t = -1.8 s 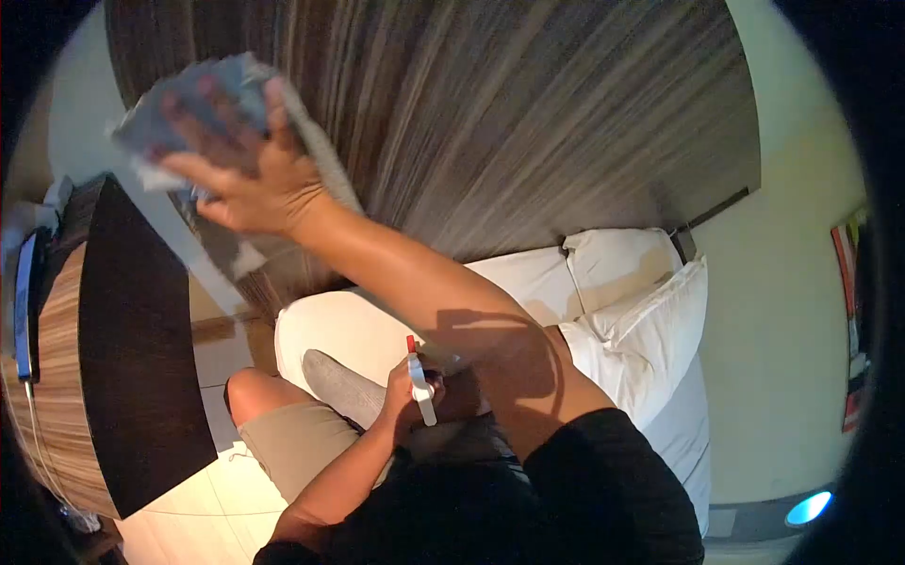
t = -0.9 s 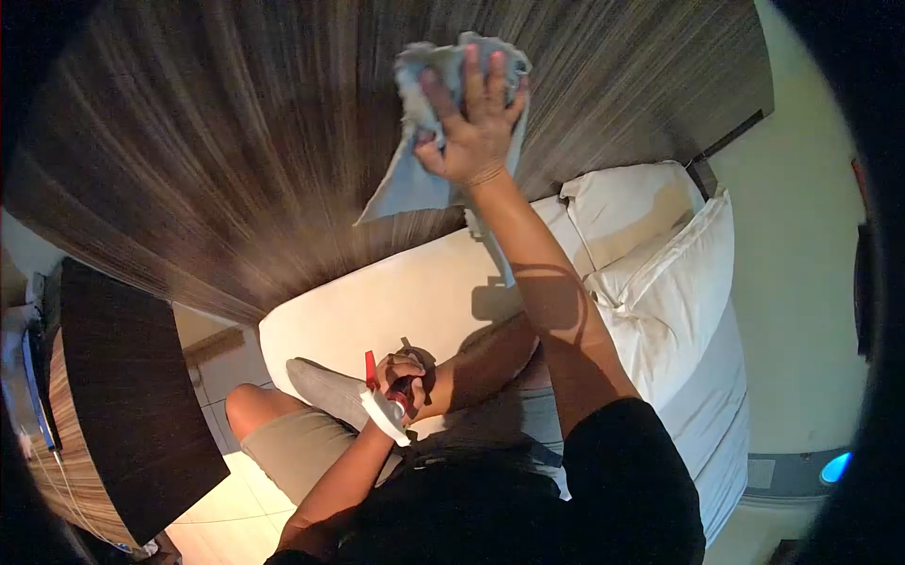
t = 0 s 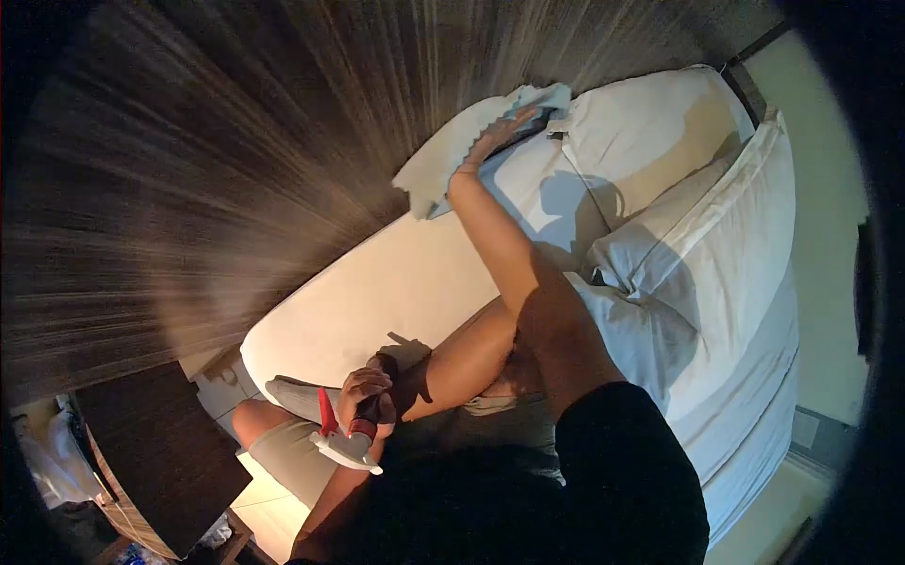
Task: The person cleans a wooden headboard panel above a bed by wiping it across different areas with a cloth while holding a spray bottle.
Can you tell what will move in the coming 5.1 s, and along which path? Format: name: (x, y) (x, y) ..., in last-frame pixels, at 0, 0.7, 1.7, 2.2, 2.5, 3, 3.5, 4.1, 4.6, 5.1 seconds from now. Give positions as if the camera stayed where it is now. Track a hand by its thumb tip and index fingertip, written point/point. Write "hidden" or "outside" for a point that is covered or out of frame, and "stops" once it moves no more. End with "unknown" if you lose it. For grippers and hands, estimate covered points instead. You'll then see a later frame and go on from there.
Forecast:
light blue cleaning cloth: (470, 141) (467, 142) (437, 159) (465, 141) (438, 146) hidden hidden hidden hidden hidden
spray bottle with white and red trigger: (361, 429) (359, 425) (360, 425) (361, 425) (363, 417) (373, 403) (372, 400) (376, 391) (377, 394) (372, 406)
left hand: (386, 392)/(378, 387) (385, 385)/(378, 385) (388, 388)/(378, 389) (384, 387)/(377, 385) (383, 386)/(381, 389) (391, 383)/(384, 385) (394, 383)/(384, 378) (397, 375)/(389, 369) (402, 395)/(384, 382) (389, 399)/(386, 393)
right hand: (506, 121)/(534, 109) (472, 115)/(529, 103) (413, 138)/(491, 123) (446, 108)/(532, 86) (402, 135)/(487, 96) unknown

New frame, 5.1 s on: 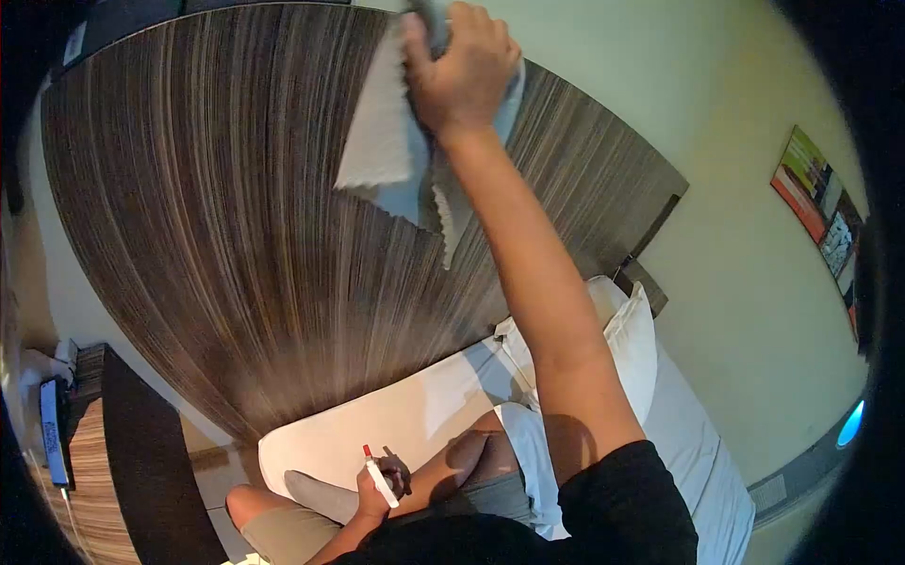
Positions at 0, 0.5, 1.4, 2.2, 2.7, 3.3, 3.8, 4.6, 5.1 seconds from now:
light blue cleaning cloth: (417, 134) (470, 131) (558, 151) (462, 132) (443, 141) (532, 157) (553, 162) (484, 176) (510, 185)
right hand: (402, 28)/(450, 13) (480, 50)/(507, 45) (576, 81)/(583, 74) (473, 31)/(502, 26) (399, 76)/(456, 14) (525, 105)/(563, 74) (544, 115)/(573, 85) (453, 170)/(458, 109) (497, 116)/(550, 87)

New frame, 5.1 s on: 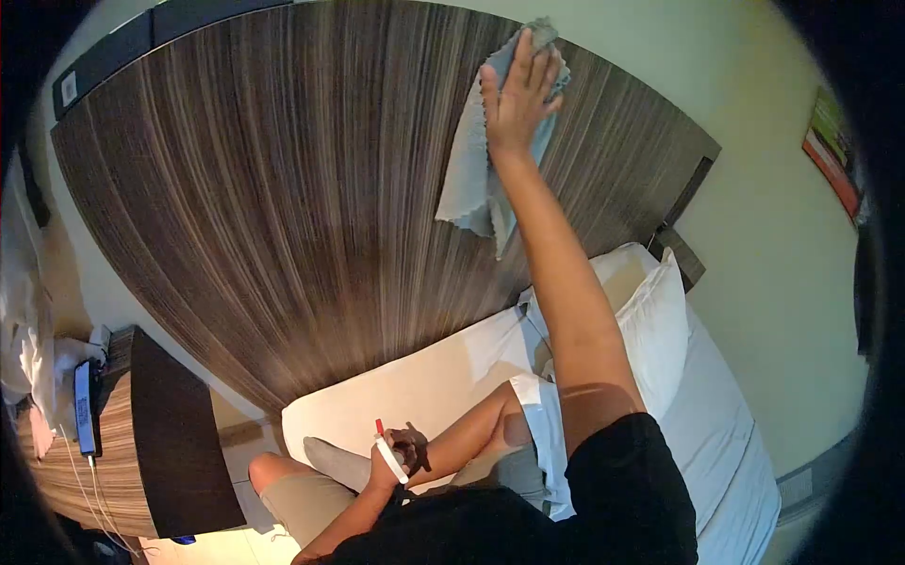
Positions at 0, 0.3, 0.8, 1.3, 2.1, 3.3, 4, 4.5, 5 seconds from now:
light blue cleaning cloth: (498, 141) (482, 176) (520, 151) (481, 261) (473, 288) (444, 315) (434, 320) (468, 305) (450, 281)
right hand: (472, 74)/(527, 38) (467, 134)/(505, 89) (576, 73)/(587, 63) (465, 246)/(508, 213) (463, 280)/(490, 258) (443, 299)/(468, 292) (444, 305)/(468, 304) (488, 288)/(507, 282) (415, 288)/(447, 254)

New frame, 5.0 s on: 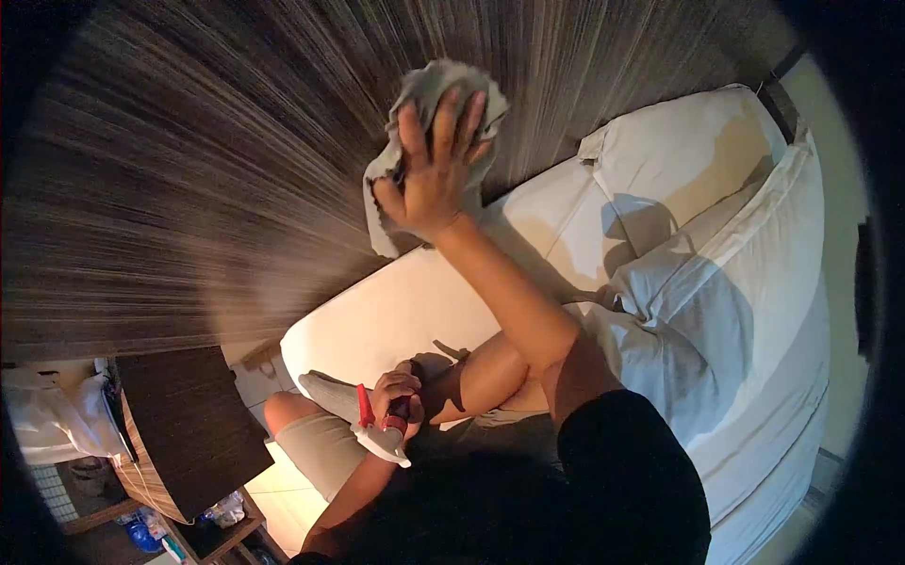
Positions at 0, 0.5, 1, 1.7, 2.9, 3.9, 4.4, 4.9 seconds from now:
light blue cleaning cloth: (431, 148) (493, 170) (499, 146) (415, 65) hidden hidden hidden hidden
spray bottle with white and red trigger: (390, 428) (392, 427) (391, 429) (404, 417) (411, 409) (405, 414) (410, 407) (413, 404)
right hand: (374, 173)/(406, 103) (477, 149)/(540, 114) (472, 136)/(532, 76) (343, 69)/outside unknown

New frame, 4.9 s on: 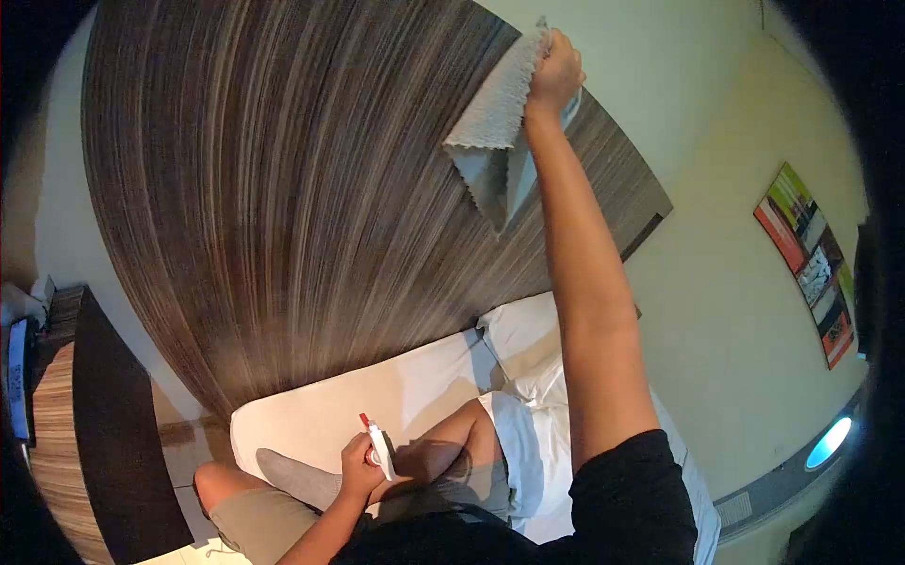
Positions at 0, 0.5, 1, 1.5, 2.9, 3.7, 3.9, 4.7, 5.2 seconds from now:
light blue cleaning cloth: (506, 124) (435, 119) (496, 138) (545, 145) (471, 105) (581, 164) (576, 154) (379, 85) (448, 100)
spray bottle with white and red trigger: (379, 451) (370, 451) (364, 465) (364, 462) (368, 461) (375, 454) (378, 454) (369, 452) (365, 459)
left hand: (388, 453)/(382, 441) (386, 444)/(380, 442) (371, 443)/(373, 447) (375, 446)/(376, 446) (376, 448)/(370, 444) (390, 453)/(376, 443) (390, 457)/(376, 447) (378, 452)/(373, 451) (379, 459)/(371, 452)
right hand: (534, 28)/(542, 32) (450, 14)/(473, 18) (542, 51)/(543, 59) (591, 85)/(585, 91) (524, 31)/(525, 39) (612, 107)/(611, 102) (604, 95)/(605, 92) outside (487, 7)/(493, 15)

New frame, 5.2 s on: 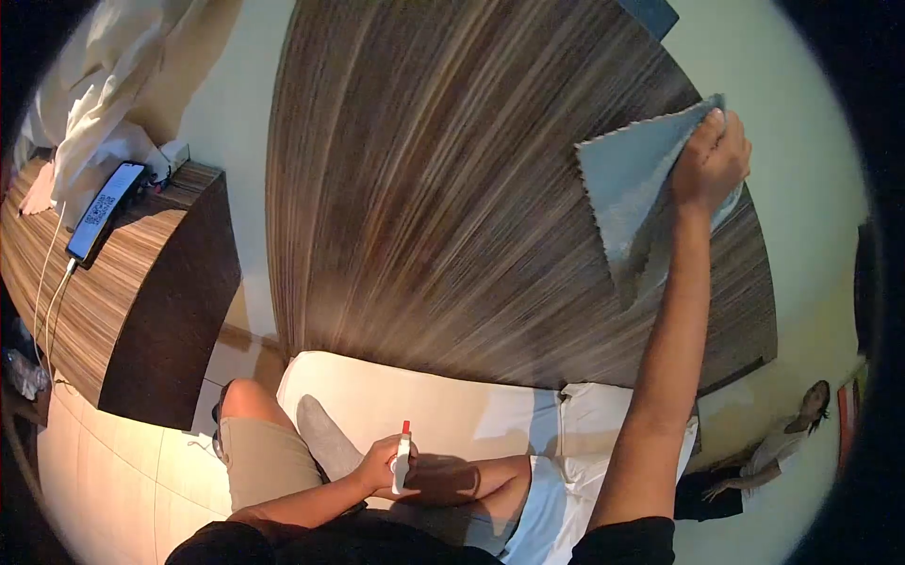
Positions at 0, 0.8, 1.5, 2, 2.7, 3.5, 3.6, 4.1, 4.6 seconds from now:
light blue cleaning cloth: (648, 184) (717, 285) (724, 290) (675, 222) (697, 243) (687, 268) (692, 279) (709, 288) (679, 242)
left hand: (414, 467)/(411, 457) (421, 464)/(418, 455) (427, 471)/(424, 456) (432, 474)/(427, 456) (428, 472)/(426, 456) (425, 477)/(422, 458) (428, 476)/(425, 458) (421, 469)/(419, 458) (413, 467)/(410, 458)
right hand: (711, 110)/(710, 117) (767, 244)/(770, 234) (763, 248)/(763, 243) (743, 181)/(735, 185) (749, 192)/(749, 189) (748, 231)/(757, 222) (750, 243)/(762, 233) (761, 254)/(772, 245) (737, 186)/(746, 182)

